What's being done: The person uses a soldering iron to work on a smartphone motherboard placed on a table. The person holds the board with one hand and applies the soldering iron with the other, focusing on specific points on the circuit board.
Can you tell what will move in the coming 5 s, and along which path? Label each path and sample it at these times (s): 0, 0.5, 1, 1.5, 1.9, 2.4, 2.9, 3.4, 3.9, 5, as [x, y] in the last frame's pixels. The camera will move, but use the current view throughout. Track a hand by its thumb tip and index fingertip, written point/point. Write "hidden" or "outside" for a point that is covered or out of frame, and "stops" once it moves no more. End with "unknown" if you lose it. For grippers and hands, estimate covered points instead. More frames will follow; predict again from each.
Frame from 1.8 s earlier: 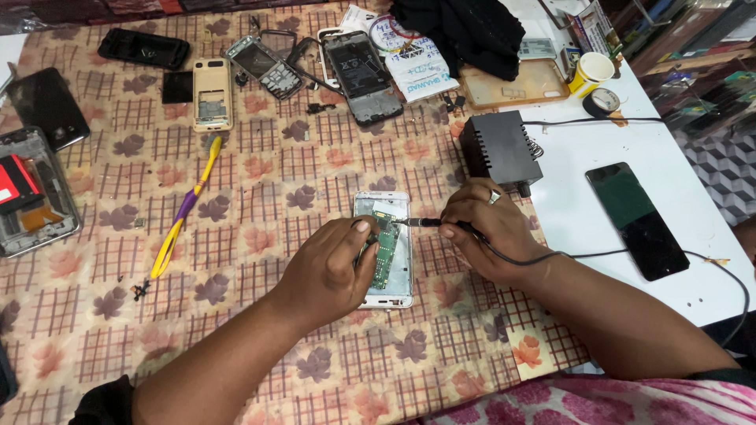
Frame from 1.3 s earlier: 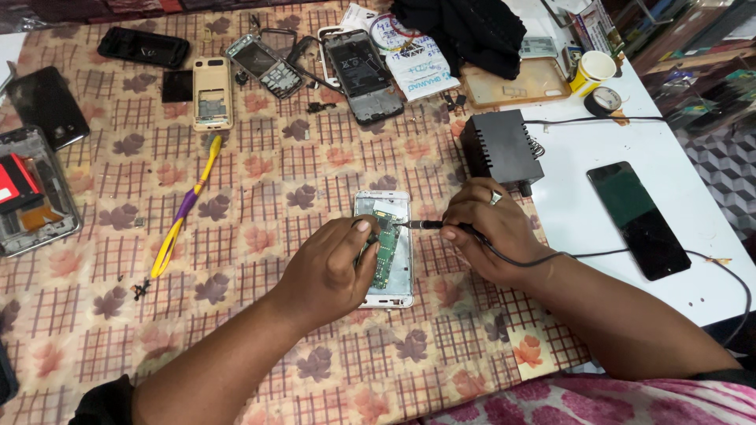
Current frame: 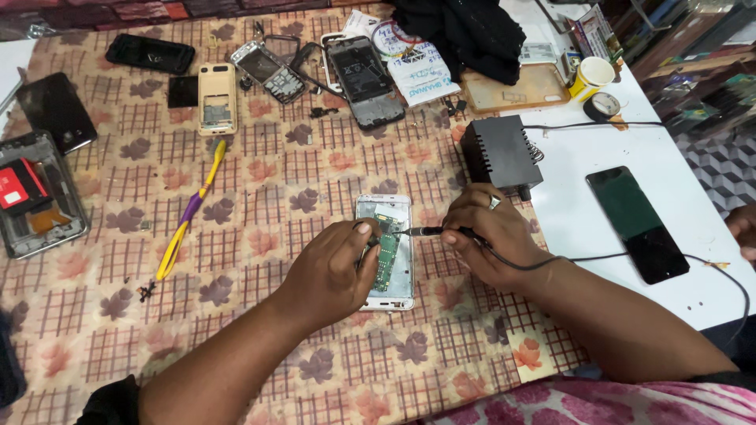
black corded soldering iron: [443, 231] [441, 232] [440, 231] [441, 230] [440, 231] [441, 231] [436, 238] [432, 251] [450, 206] [444, 231]
right hand: [443, 235]/[452, 226] [443, 234]/[449, 229] [443, 235]/[448, 229] [442, 234]/[447, 228] [440, 236]/[447, 227] [440, 234]/[448, 228] [437, 242]/[442, 232] [437, 265]/[437, 258] [463, 200]/[467, 198] [444, 232]/[452, 226]

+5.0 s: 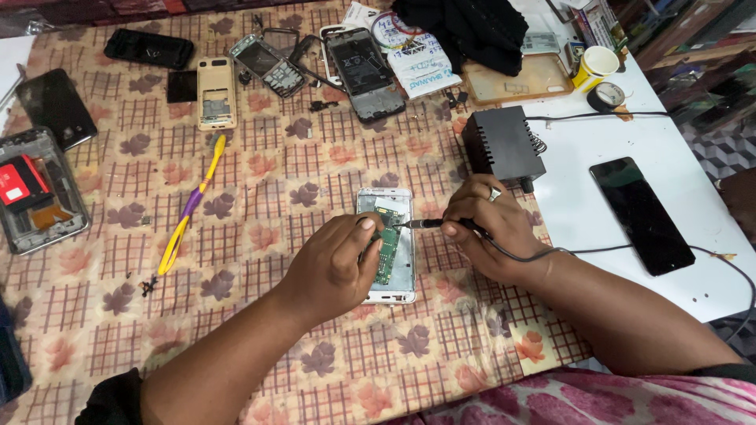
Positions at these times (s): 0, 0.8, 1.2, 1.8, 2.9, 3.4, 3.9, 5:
right hand: [444, 224]/[452, 219] [442, 230]/[450, 222] [438, 232]/[447, 224] [436, 234]/[446, 223] [439, 231]/[448, 221] [437, 233]/[446, 223] [442, 234]/[450, 224] [435, 237]/[445, 226]

